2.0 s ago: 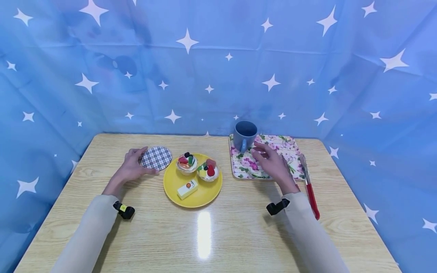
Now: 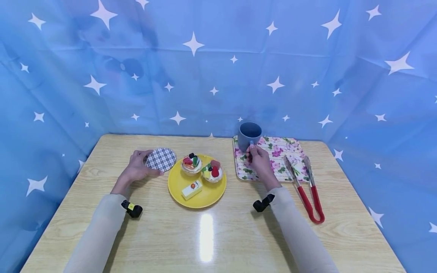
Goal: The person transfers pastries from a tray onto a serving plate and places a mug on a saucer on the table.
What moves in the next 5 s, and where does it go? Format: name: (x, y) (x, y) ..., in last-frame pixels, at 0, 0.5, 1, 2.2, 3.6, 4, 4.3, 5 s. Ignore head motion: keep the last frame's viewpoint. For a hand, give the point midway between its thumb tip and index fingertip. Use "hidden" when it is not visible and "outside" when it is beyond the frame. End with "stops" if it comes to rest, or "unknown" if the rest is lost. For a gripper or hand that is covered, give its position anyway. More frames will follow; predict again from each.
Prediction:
blue mug: (249, 136) (250, 135) (246, 136) (222, 129) (181, 130) (170, 132) (163, 134) (157, 143)
right hand: (255, 148) (256, 148) (255, 149) (232, 143) (191, 144) (181, 146) (173, 148) (166, 157)

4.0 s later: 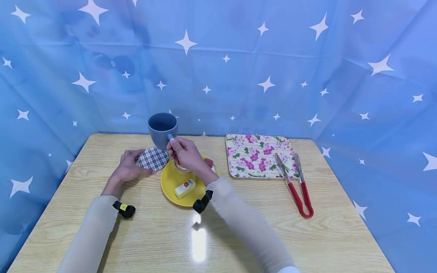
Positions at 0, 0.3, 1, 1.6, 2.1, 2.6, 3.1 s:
blue mug: (163, 130) (156, 133) (149, 142) (151, 146) stops
right hand: (174, 145) (166, 147) (158, 156) (158, 162) (157, 164) (157, 165) (164, 161)

